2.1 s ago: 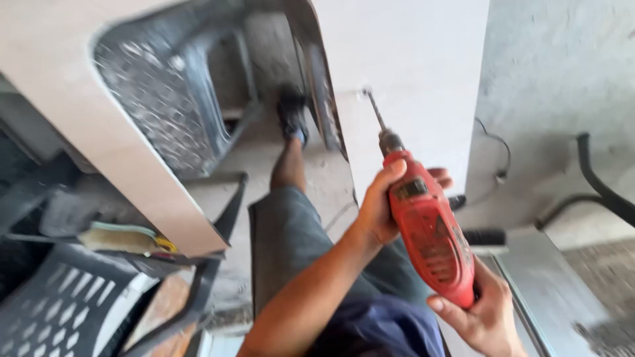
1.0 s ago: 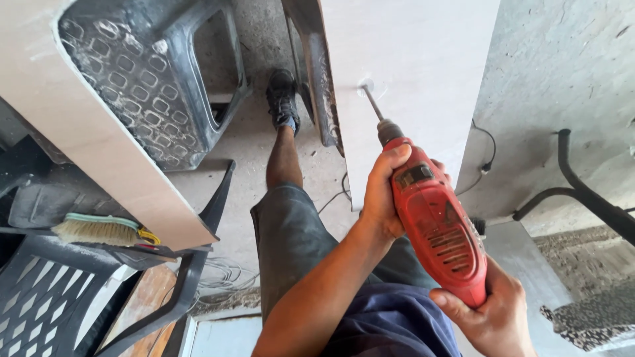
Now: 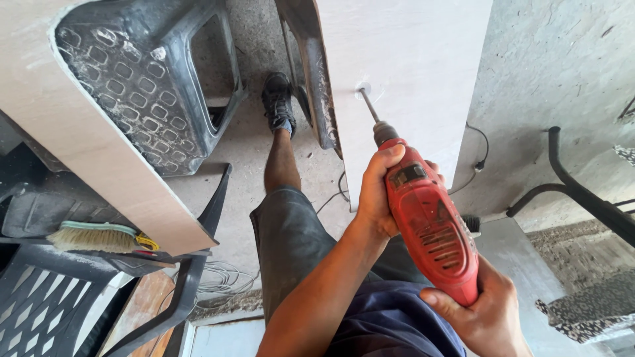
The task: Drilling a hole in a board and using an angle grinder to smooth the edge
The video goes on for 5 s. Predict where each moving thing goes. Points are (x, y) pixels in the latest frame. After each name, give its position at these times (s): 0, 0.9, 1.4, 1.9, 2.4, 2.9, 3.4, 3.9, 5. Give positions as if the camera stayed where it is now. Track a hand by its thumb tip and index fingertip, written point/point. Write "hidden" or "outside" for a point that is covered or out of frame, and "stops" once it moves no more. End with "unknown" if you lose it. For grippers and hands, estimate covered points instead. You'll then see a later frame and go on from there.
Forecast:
red corded electric drill: (425, 212) (423, 209) (433, 211) (433, 205) (427, 204) (431, 205) (433, 206) (424, 212) (414, 222)
left hand: (399, 151)/(412, 173) (392, 149)/(402, 165) (411, 148)/(424, 163) (402, 144)/(408, 152) (387, 144)/(418, 154) (394, 144)/(417, 158) (406, 143)/(421, 165) (399, 148)/(417, 166) (399, 165)/(407, 170)
right hand: (423, 292)/(447, 273) (426, 294)/(457, 257) (426, 290)/(444, 274) (438, 291)/(460, 252) (439, 295)/(471, 234) (438, 294)/(470, 259) (432, 290)/(453, 268) (419, 292)/(443, 257) (401, 294)/(423, 272)

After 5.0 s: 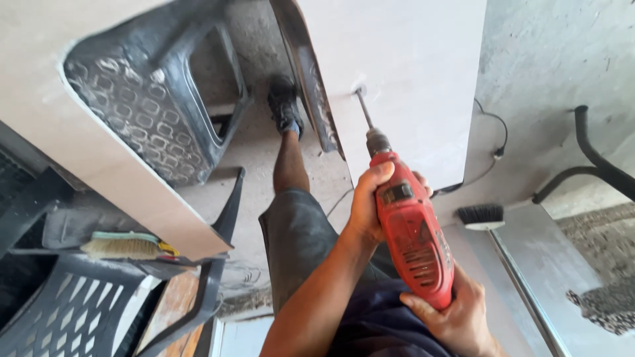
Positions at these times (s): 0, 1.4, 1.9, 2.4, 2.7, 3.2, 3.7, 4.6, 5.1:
red corded electric drill: (411, 226) (418, 228) (419, 218) (420, 218) (425, 213) (427, 211) (434, 208) (442, 209) (445, 210)
left hand: (390, 170)/(400, 175) (391, 169)/(411, 183) (390, 158)/(407, 174) (389, 158)/(410, 173) (395, 153)/(412, 172) (398, 153)/(408, 176) (402, 148)/(419, 168) (413, 144)/(423, 163) (410, 149)/(424, 163)
right hand: (402, 297)/(425, 274) (414, 302)/(437, 268) (416, 291)/(440, 266) (417, 293)/(441, 261) (424, 289)/(449, 267) (425, 289)/(450, 270) (435, 287)/(458, 263) (441, 286)/(453, 277) (441, 288)/(452, 288)

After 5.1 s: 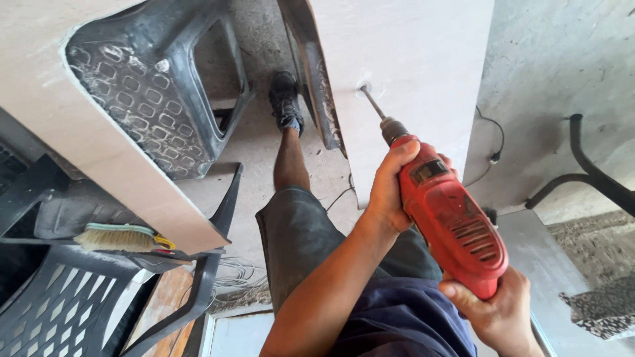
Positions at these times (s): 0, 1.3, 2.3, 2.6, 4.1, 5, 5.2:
red corded electric drill: (449, 208) (441, 205) (451, 217) (447, 211) (413, 219) (408, 243) (406, 235)
left hand: (417, 146)/(430, 161) (407, 144)/(428, 156) (417, 154)/(436, 161) (412, 150)/(430, 164) (397, 153)/(410, 157) (412, 176)/(423, 184) (405, 173)/(415, 179)
right hand: (441, 285)/(452, 286) (435, 283)/(457, 273) (442, 295)/(463, 277) (440, 288)/(458, 278) (406, 292)/(419, 244) (384, 312)/(402, 274) (389, 304)/(400, 275)

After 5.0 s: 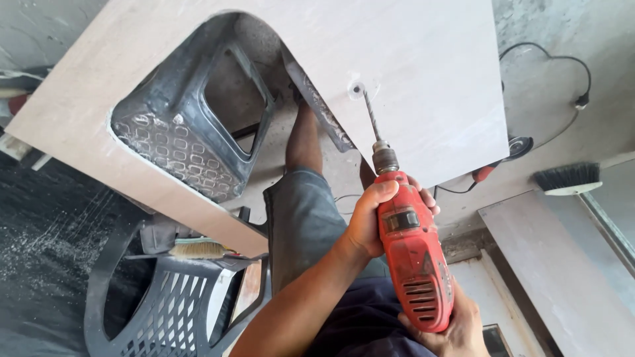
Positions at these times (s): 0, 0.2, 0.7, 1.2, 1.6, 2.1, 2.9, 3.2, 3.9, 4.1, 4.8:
red corded electric drill: (412, 250) (408, 243) (437, 230) (438, 223) (438, 222) (447, 213) (504, 176) (508, 173) (472, 202) (469, 205) (426, 226)
left hand: (395, 189)/(413, 193) (389, 185)/(405, 187) (417, 175)/(425, 180) (420, 170)/(427, 173) (420, 170)/(426, 175) (426, 163)/(432, 167) (448, 126)/(464, 139) (447, 122)/(462, 130) (445, 144)/(442, 154) (444, 146)/(439, 153) (417, 168)/(419, 185)
right hand: (401, 316)/(422, 275) (401, 310)/(417, 277) (435, 279)/(448, 273) (434, 266)/(446, 256) (433, 265)/(445, 258) (444, 265)/(455, 257) (518, 235)/(531, 204) (522, 234)/(532, 196) (464, 257)/(465, 239) (459, 258)/(458, 245) (411, 285)/(415, 266)

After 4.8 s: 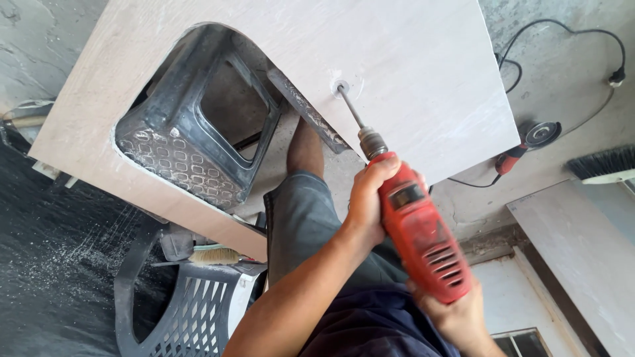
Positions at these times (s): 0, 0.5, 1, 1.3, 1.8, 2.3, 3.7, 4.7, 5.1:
red corded electric drill: (418, 224) (357, 241) (337, 240) (315, 225) (286, 198) (255, 186) (483, 120) (483, 183) (495, 141)
left hand: (398, 164)/(403, 181) (330, 187)/(364, 187) (303, 185)/(346, 183) (280, 158)/(320, 153) (272, 141)/(306, 135) (250, 125)/(301, 116) (330, 139)/(363, 73) (397, 159)/(404, 103) (385, 129)/(396, 77)
right hand: (409, 287)/(414, 266) (368, 306)/(400, 249) (350, 311)/(379, 247) (328, 315)/(346, 240) (278, 296)/(281, 261) (267, 262)/(274, 247) (592, 132)/(550, 122) (558, 219)/(507, 202) (584, 184)/(537, 157)

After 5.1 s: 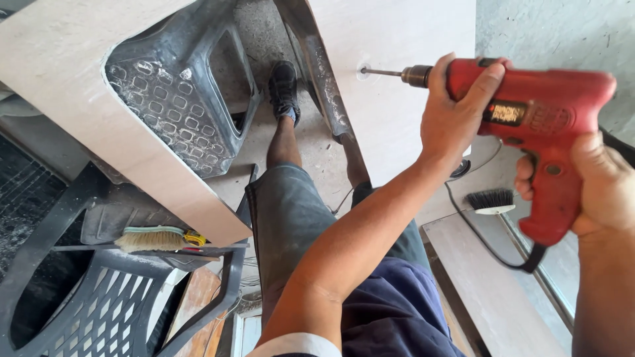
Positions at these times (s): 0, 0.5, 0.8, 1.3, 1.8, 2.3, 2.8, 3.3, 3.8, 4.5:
red corded electric drill: (531, 105) (511, 138) (518, 143) (516, 140) (513, 147) (512, 146) (507, 144) (512, 140) (502, 148) (479, 147)
left hand: (491, 70)/(455, 58) (482, 93)/(455, 74) (493, 100)/(464, 80) (495, 99)/(466, 80) (485, 105)/(456, 83) (485, 103)/(458, 84) (481, 103)/(456, 83) (483, 101)/(458, 75) (469, 106)/(446, 84) (446, 101)/(434, 81)
right hand: (586, 132)/(533, 133) (553, 169)/(502, 168) (549, 181)/(510, 179) (564, 184)/(510, 165) (554, 190)/(507, 185) (552, 193)/(506, 183) (544, 187)/(499, 188) (553, 186)/(508, 184) (511, 202)/(492, 187) (478, 210)/(463, 192)

